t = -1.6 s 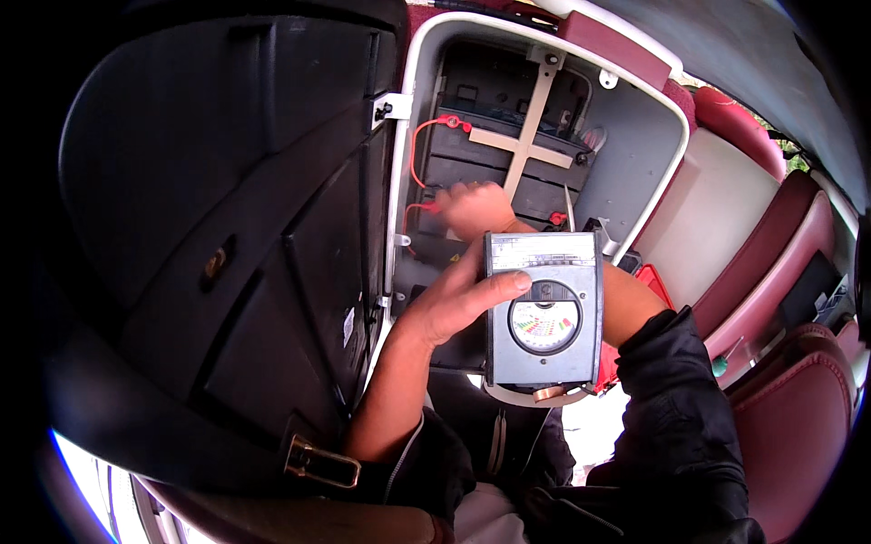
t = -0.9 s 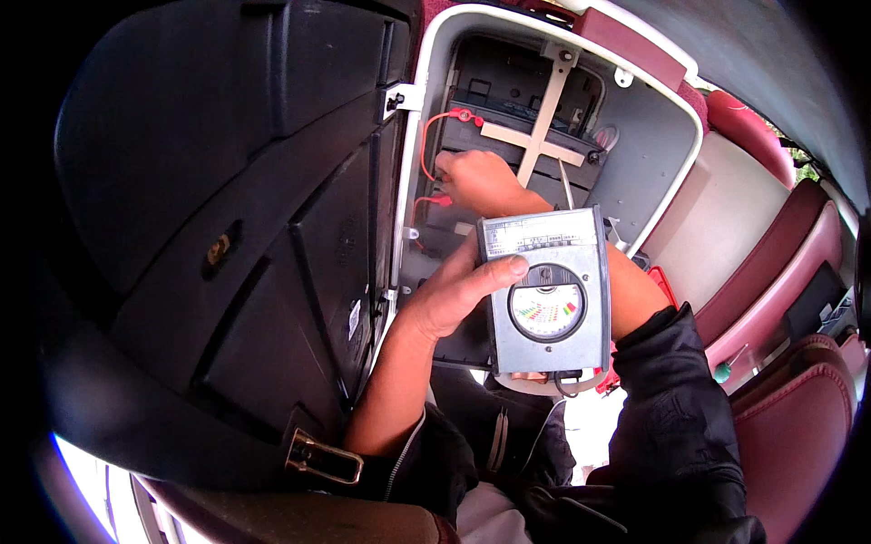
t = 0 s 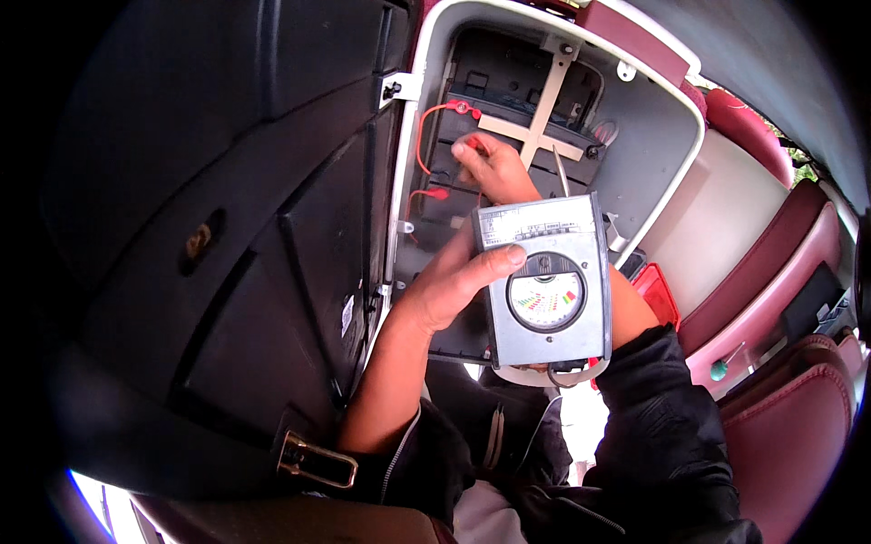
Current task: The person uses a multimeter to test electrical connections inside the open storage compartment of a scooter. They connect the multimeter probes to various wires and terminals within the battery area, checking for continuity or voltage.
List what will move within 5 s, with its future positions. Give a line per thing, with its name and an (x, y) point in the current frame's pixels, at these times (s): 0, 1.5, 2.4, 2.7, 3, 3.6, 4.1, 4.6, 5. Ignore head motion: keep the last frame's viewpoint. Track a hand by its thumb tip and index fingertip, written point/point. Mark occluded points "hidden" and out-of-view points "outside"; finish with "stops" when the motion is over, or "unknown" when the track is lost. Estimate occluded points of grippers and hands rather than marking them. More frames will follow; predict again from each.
right hand: (455, 152)/(458, 157) (423, 160)/(435, 147) (440, 183)/(444, 172) (450, 181)/(458, 179) (449, 184)/(450, 177) (517, 210)/(509, 206) (430, 199)/(434, 197) (437, 218)/(450, 209) (455, 220)/(445, 199)

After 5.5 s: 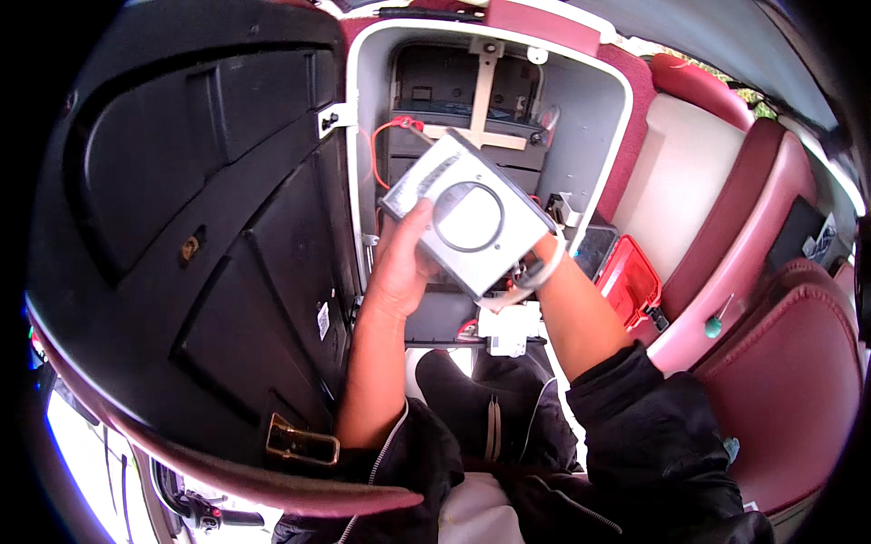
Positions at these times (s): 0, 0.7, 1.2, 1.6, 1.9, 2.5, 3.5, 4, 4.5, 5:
grey analog battery tester: (467, 215) (428, 219) (429, 226) (435, 228) stops
left hand: (419, 202)/(435, 191) (399, 198)/(386, 203) (395, 209)/(413, 216) (401, 213)/(415, 223) (403, 215)/(404, 221) (403, 218)/(397, 223) (402, 215)/(382, 221) stops
right hand: (470, 187)/(455, 185) (499, 211)/(490, 202) (460, 205)/(449, 201) (470, 207)/(465, 210) (469, 209)/(464, 211) (471, 203)/(465, 211) (505, 216)/(496, 214) (504, 217)/(496, 215) (505, 216)/(498, 214) (495, 219)/(484, 219)

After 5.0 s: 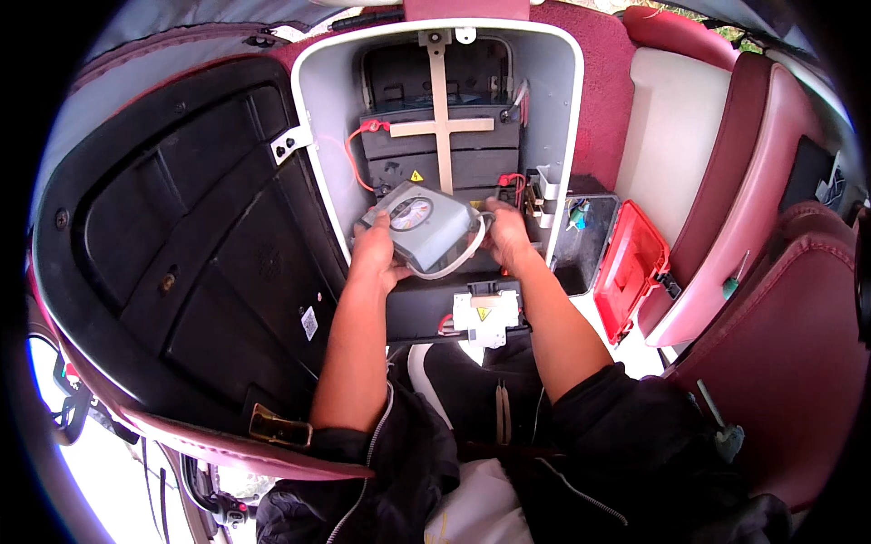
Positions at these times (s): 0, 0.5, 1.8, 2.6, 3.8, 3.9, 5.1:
grey analog battery tester: (422, 226) (457, 237) (437, 218) (437, 194) (447, 192) (448, 193) (489, 204)
left hand: (385, 214)/(377, 220) (422, 209)/(439, 211) (393, 190)/(397, 200) (406, 202)/(402, 186) (409, 202)/(408, 192) (406, 200)/(406, 192) (415, 213)/(410, 210)
right hand: (486, 204)/(475, 205) (470, 186)/(456, 189) (455, 195)/(440, 192) (453, 206)/(449, 184) (494, 189)/(468, 196) (494, 188)/(469, 196) (519, 196)/(491, 198)

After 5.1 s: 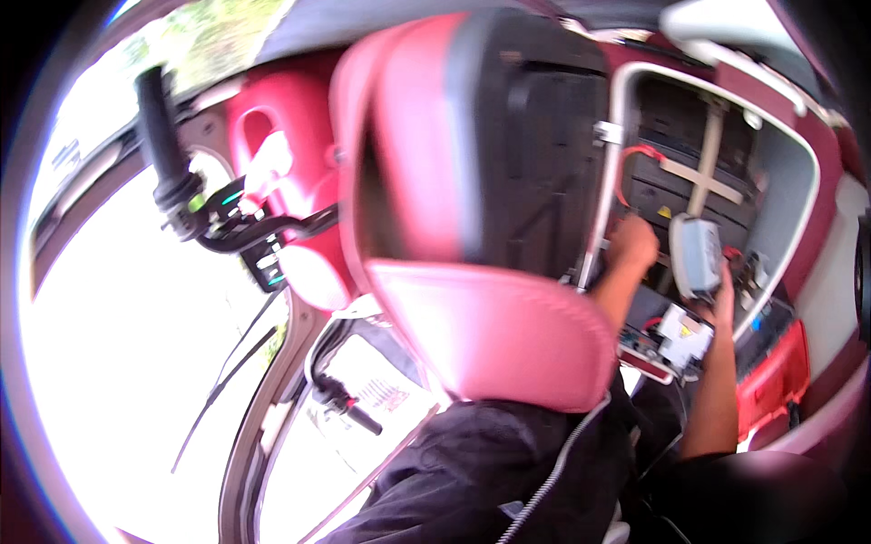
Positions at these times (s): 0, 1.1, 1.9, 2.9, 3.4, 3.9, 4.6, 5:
grey analog battery tester: (697, 256) (671, 241) (667, 239) (667, 236) (675, 223) (667, 226) (647, 203) (692, 234)
white circuit breaker: (685, 335) (685, 335) (685, 335) (685, 335) (685, 335) (685, 335) (685, 335) (678, 304)
left hand: (640, 234)/(635, 229) (611, 239)/(612, 231) (607, 235)/(611, 231) (607, 233)/(611, 233) (633, 233)/(634, 236) (617, 205)/(633, 206) (637, 206)/(645, 198) (684, 267)/(658, 184)
right hand: (722, 260)/(700, 251) (707, 248)/(682, 243) (702, 245)/(682, 241) (702, 243)/(681, 237) (706, 228)/(702, 208) (684, 215)/(690, 171) (668, 323)/(699, 262) (671, 330)/(687, 274)

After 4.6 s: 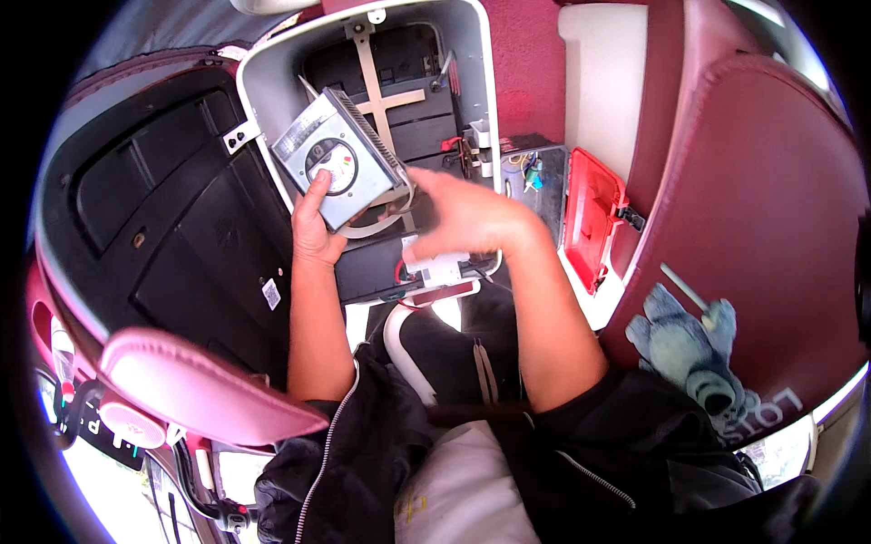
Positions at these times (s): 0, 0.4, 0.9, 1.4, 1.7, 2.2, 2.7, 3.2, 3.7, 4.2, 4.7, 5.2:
grey analog battery tester: (338, 160) (329, 155) (373, 368) (323, 443) (300, 433) (284, 439) (300, 428) (329, 434) (311, 397) (285, 360) (258, 344) (251, 355)
teal digital multimeter with leads: hidden (385, 291) (385, 291) (385, 291) (385, 291) (385, 291) (359, 277) (662, 508) (674, 539) (704, 382) (700, 307) (682, 243)
white circuit breaker: (435, 264) (417, 226) (414, 169) (408, 156) stops
left hand: (325, 170)/(337, 158) (330, 190)/(279, 140) (381, 390)/(339, 334) (335, 482)/(279, 430) (317, 469)/(259, 442) (314, 471)/(256, 440) (318, 454)/(253, 437) (337, 454)/(265, 441) (317, 426)/(243, 400) (283, 394)/(222, 378) (266, 381)/(206, 367) (257, 391)/(200, 384)
right hand: (413, 248)/(418, 175) (438, 251)/(417, 193) (427, 183)/(435, 145) (501, 406)/(502, 364) (432, 303)/(445, 294) (344, 192)/(362, 187) (343, 230)/(350, 214) (635, 533)/(646, 523) outside/(667, 543) (697, 377)/(701, 366) (688, 307)/(708, 301) (674, 241)/(678, 236)

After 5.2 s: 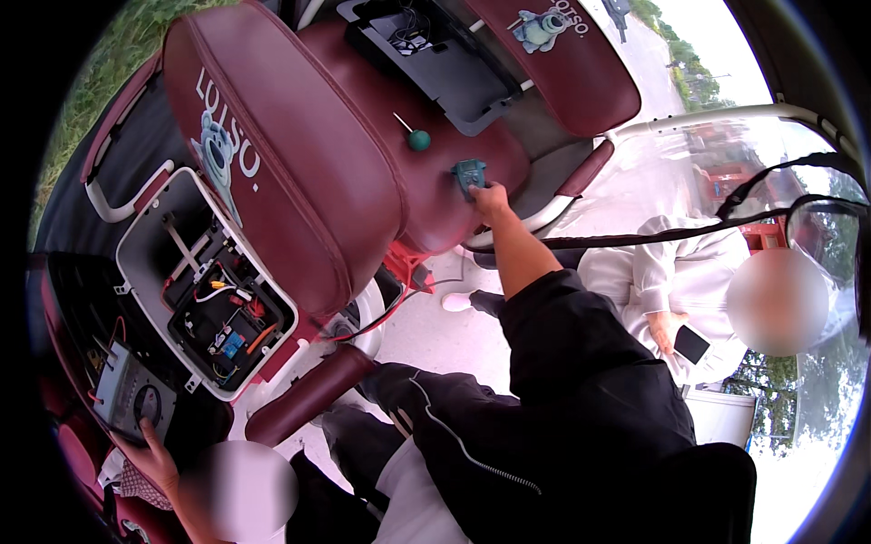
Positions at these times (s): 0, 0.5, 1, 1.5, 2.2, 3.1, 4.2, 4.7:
grey analog battery tester: (135, 396) (136, 384) (136, 376) (139, 377) (133, 394) (155, 447) (156, 438) (164, 453)
black tray with wiring: (227, 322) (227, 322) (227, 322) (227, 322) (227, 322) (238, 323) (244, 323) (233, 296)
left hand: (137, 420)/(110, 416) (140, 415)/(111, 413) (145, 399)/(110, 390) (147, 400)/(112, 389) (144, 425)/(116, 414) (165, 460)/(138, 451) (172, 458)/(137, 442) (174, 470)/(148, 450)
right hand: (468, 186)/(476, 181) (428, 258)/(429, 246) (359, 340)/(344, 333) (523, 298)/(516, 312) (367, 413)/(363, 399) (279, 297)/(291, 297) (265, 311)/(271, 325) (247, 311)/(257, 314)

